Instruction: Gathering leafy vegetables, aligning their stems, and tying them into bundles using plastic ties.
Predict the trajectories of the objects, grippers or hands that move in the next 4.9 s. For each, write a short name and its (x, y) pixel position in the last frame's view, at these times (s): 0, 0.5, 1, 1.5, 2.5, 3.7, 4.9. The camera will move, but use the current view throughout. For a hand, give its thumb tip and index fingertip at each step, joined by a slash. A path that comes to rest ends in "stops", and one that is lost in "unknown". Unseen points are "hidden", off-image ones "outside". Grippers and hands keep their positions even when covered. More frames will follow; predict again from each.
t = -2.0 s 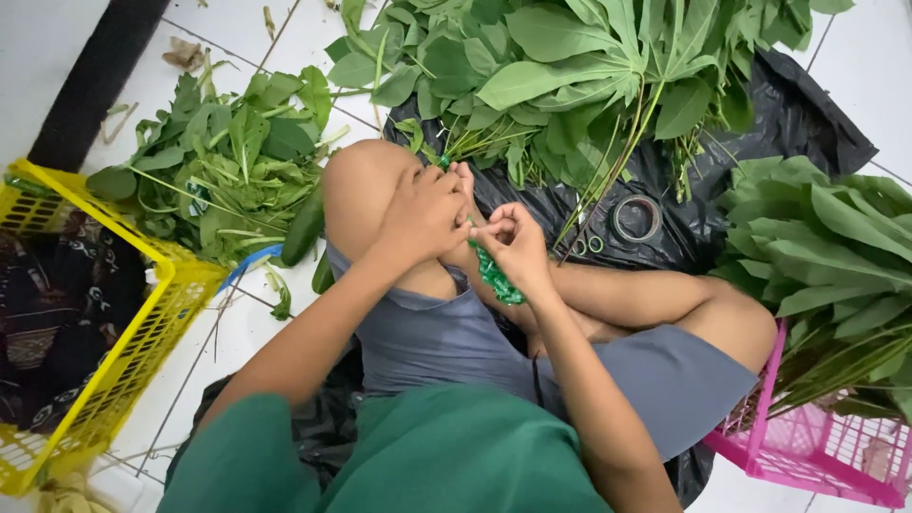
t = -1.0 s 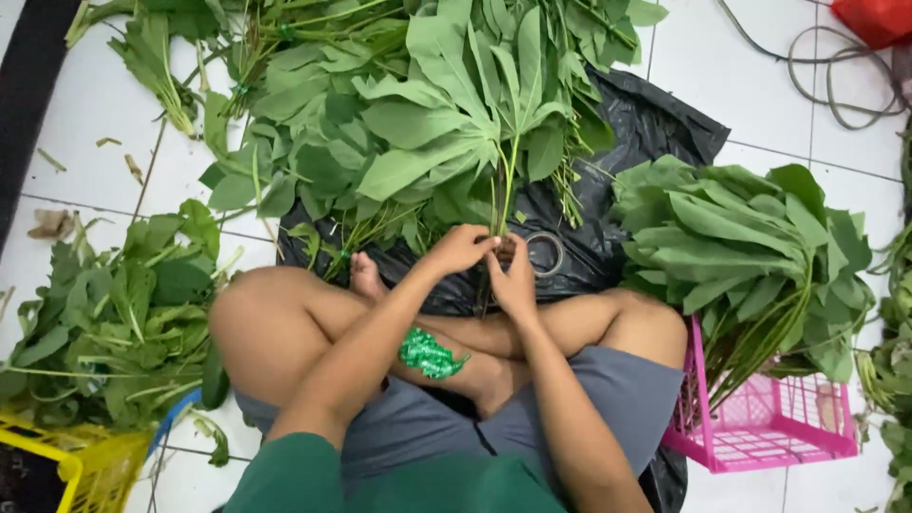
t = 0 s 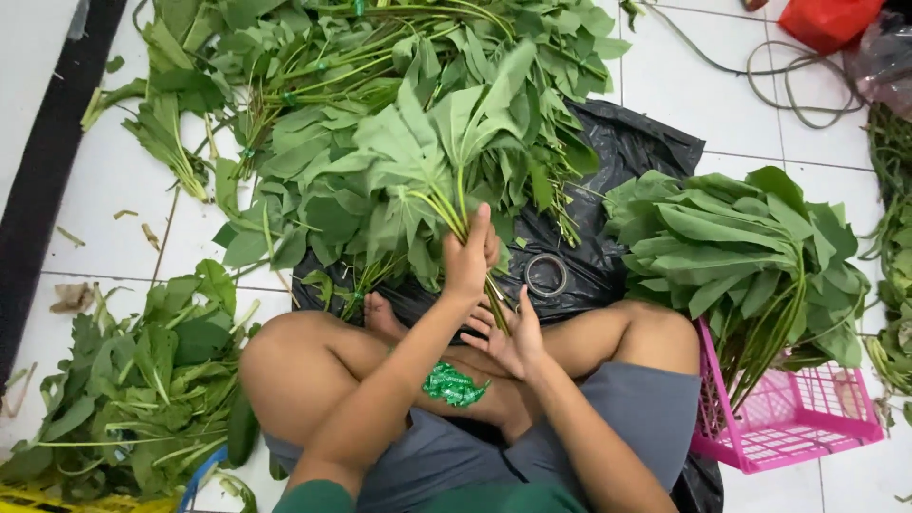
bunch of large cassava leaves: (442, 168) (439, 229) (508, 242) (634, 301) (703, 280) (696, 285) (814, 348)
left hand: (481, 205)/(484, 256) (483, 244)/(497, 296) (616, 303)/(609, 345) (745, 378)/(743, 364) (764, 384)/(753, 376) (728, 367)/(733, 340) outside
right hand: (528, 285)/(476, 296) (529, 317)/(507, 318) (589, 361)/(579, 367) (716, 403)/(714, 422) (731, 402)/(740, 384) (759, 392)/(747, 384) (752, 424)/(755, 403)

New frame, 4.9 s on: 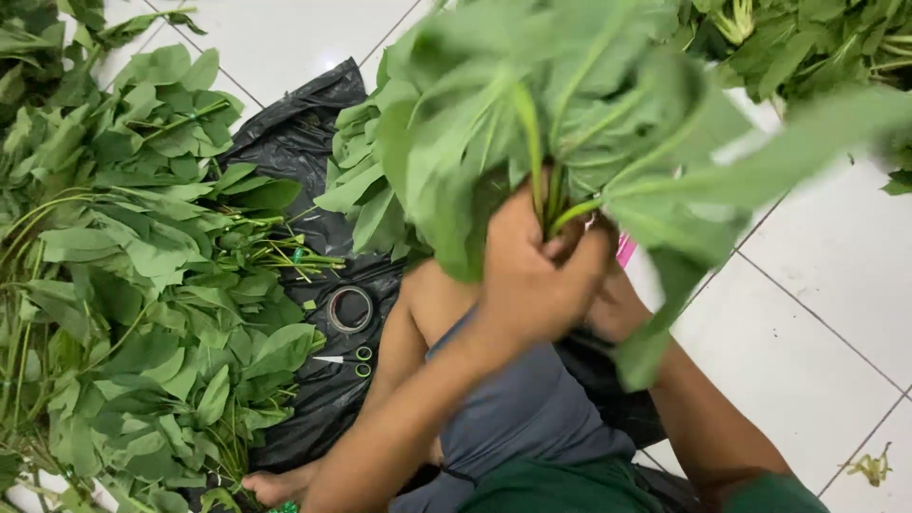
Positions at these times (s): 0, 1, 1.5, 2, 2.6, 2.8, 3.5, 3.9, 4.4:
bunch of large cassava leaves: (563, 150) (484, 166) (474, 171) (474, 165) (498, 131) stops
bundle of small leafy greens: (207, 399) (207, 399) (207, 399) (207, 399) (207, 399) (207, 399) (128, 465) (179, 407) (95, 425)
green plastic tie: hidden hidden hidden hidden hidden hidden (227, 462) (207, 454) (171, 441)
left hand: (600, 233)/(589, 214) (549, 185)/(530, 149) (529, 217)/(508, 177) (442, 233)/(430, 179) (207, 390)/(191, 368) (217, 412)/(207, 395) (92, 478)/(108, 465) (133, 449)/(149, 457) (78, 471)/(134, 474)
right hand: (547, 289)/(546, 259) (544, 255)/(554, 254) (554, 269)/(567, 267) (567, 259)/(568, 238) (363, 361)/(342, 348) (227, 434)/(199, 425) (227, 447)/(247, 430) (220, 438)/(251, 424) (126, 436)/(143, 423)

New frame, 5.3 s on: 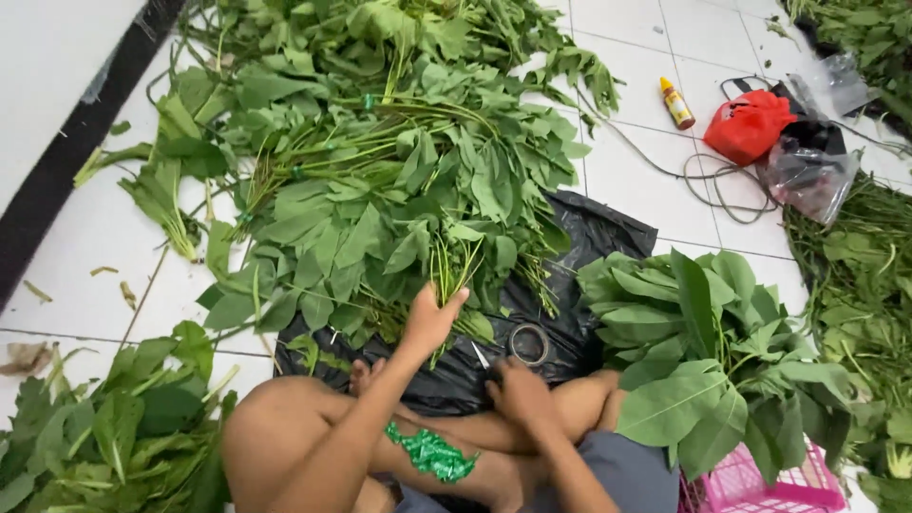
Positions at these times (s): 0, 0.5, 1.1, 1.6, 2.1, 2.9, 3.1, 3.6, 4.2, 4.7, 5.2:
bundle of small leafy greens: (453, 254) (465, 273) (464, 266) (469, 266) (471, 265) (470, 262) (469, 261) (470, 260) (467, 258) (459, 249) (456, 241)
green plastic tie: (445, 332) (456, 338) (458, 329) (480, 333) (478, 334) (475, 335) (473, 334) (474, 334) (472, 329) (454, 310) (453, 308)
left hand: (460, 295)/(451, 306) (465, 316)/(466, 323) (462, 305)/(470, 315) (473, 306)/(484, 310) (468, 302)/(480, 308) (468, 318)/(473, 314) (467, 317)/(472, 309) (475, 319)/(463, 297) (465, 314)/(462, 295) (426, 276)/(470, 281) (427, 276)/(472, 278)
right hand: (495, 390)/(503, 372) (504, 391)/(506, 368) (486, 395)/(492, 371) (490, 388)/(491, 369) (489, 386)/(494, 372) (498, 392)/(487, 386) (499, 390)/(490, 387) (498, 383)/(492, 377) (493, 381)/(493, 374) (501, 350)/(493, 356) (479, 370)/(473, 366)

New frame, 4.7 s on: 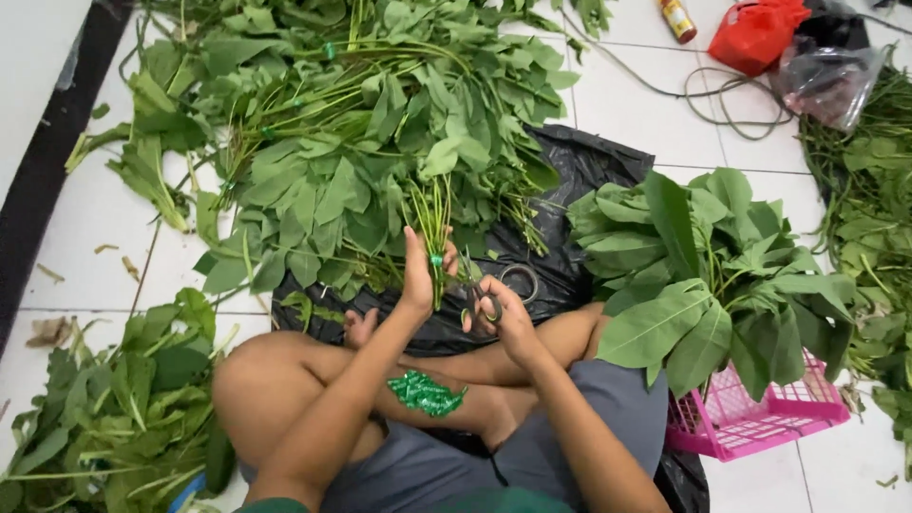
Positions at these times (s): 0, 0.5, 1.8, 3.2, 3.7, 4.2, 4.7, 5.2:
bundle of small leafy greens: (435, 197) (429, 188) (435, 189) (427, 194) (417, 189) (433, 204) (429, 215) (417, 221)
green-handled scissors: (476, 296) (459, 309) (456, 315) (483, 306) (492, 300) (506, 282) (514, 285) (498, 310)
green plastic tie: (436, 261) (434, 258) (441, 264) (448, 261) (454, 255) (481, 264) (495, 267) (492, 260)
left hand: (402, 227)/(450, 229) (401, 226)/(451, 225) (425, 230)/(457, 233) (438, 235)/(450, 232) (444, 235)/(447, 235) (484, 256)/(477, 262) (499, 256)/(484, 256) (492, 248)/(478, 246)
right hand: (481, 293)/(477, 301) (461, 315)/(457, 313) (448, 329)/(457, 306) (481, 309)/(486, 303) (489, 297)/(489, 292) (488, 270)/(493, 266) (507, 267)/(506, 272) (487, 312)/(494, 285)

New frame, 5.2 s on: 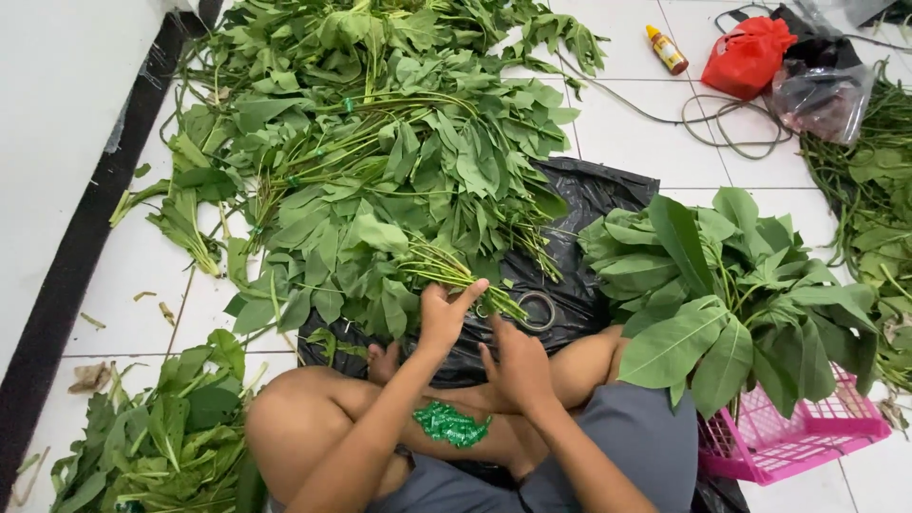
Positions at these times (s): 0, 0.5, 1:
bundle of small leafy greens: (413, 264) (426, 256) (437, 255)
green-handled scissors: (497, 345) (513, 324) (524, 322)
green plastic tie: (487, 296) (499, 287) (519, 296)
right hand: (486, 347)/(492, 320) (512, 333)/(514, 288) (522, 321)/(535, 297)

